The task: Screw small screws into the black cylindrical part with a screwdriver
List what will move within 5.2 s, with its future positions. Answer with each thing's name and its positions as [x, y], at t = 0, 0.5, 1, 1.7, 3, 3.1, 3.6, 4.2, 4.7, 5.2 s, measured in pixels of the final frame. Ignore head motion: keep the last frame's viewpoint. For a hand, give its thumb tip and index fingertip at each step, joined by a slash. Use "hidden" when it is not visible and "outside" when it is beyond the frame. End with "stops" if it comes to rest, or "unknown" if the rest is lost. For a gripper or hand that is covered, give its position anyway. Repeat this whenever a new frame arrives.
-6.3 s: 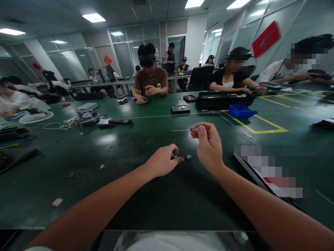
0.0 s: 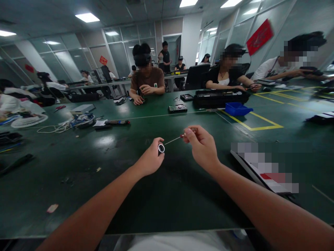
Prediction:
small red-handled screwdriver: [182, 136] [175, 141] [175, 143] [176, 143] [176, 140] [175, 141] [175, 145] [174, 142] [179, 140] [177, 140]
right hand: [186, 130]/[184, 132] [178, 137]/[176, 138] [178, 139]/[175, 142] [179, 139]/[176, 134] [178, 134]/[178, 139] [176, 135]/[179, 142] [178, 137]/[174, 140] [177, 138]/[176, 136] [182, 132]/[180, 136] [180, 133]/[178, 137]

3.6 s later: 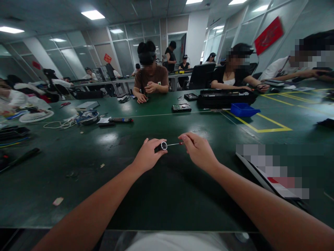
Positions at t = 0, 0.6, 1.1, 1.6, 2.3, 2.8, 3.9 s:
right hand: [183, 136]/[178, 139] [183, 137]/[182, 135] [187, 131]/[185, 135] [185, 132]/[183, 136] [184, 135]/[180, 140] [184, 137]/[179, 134] [184, 134]/[183, 137]

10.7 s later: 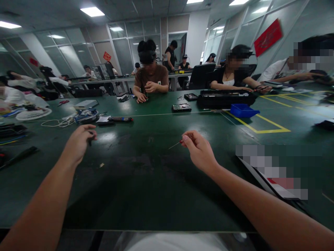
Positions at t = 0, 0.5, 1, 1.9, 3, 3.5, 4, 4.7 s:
black cylinder with silver rim: [90, 137] [162, 145] [163, 148] stops
left hand: [90, 135]/[92, 130] [164, 150]/[168, 143] [167, 153]/[170, 145] stops
right hand: [184, 136]/[182, 138] [184, 135]/[183, 140] [184, 135]/[182, 136] [184, 138]/[181, 140] [185, 136]/[183, 134] [190, 131]/[187, 136] [186, 134]/[184, 136] [184, 136]/[181, 142]

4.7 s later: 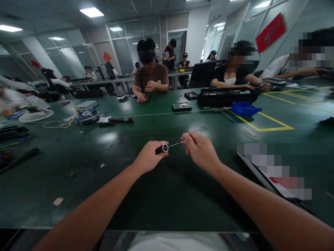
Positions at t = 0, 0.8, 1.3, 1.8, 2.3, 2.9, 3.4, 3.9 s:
small red-handled screwdriver: [181, 143] [180, 144] [183, 140] [185, 139] [185, 141] [189, 134] [188, 129] [189, 130]
black cylinder with silver rim: [162, 149] [162, 149] [164, 149] [163, 148] [163, 149] [161, 144] [177, 153] [180, 150]
small round black insert: [165, 148] [165, 148] [167, 148] [166, 148] [169, 148] [185, 154] [185, 154] hidden
left hand: [166, 153]/[169, 144] [166, 153]/[168, 144] [167, 153]/[169, 143] [166, 153]/[169, 143] [167, 153]/[169, 143] [165, 148]/[165, 139] [185, 158]/[183, 152] [183, 155]/[183, 152]
right hand: [183, 135]/[181, 141] [184, 138]/[181, 138] [188, 131]/[186, 136] [190, 131]/[187, 135] [189, 132]/[187, 137] [195, 130]/[191, 131] [193, 130]/[190, 127] [194, 130]/[190, 127]

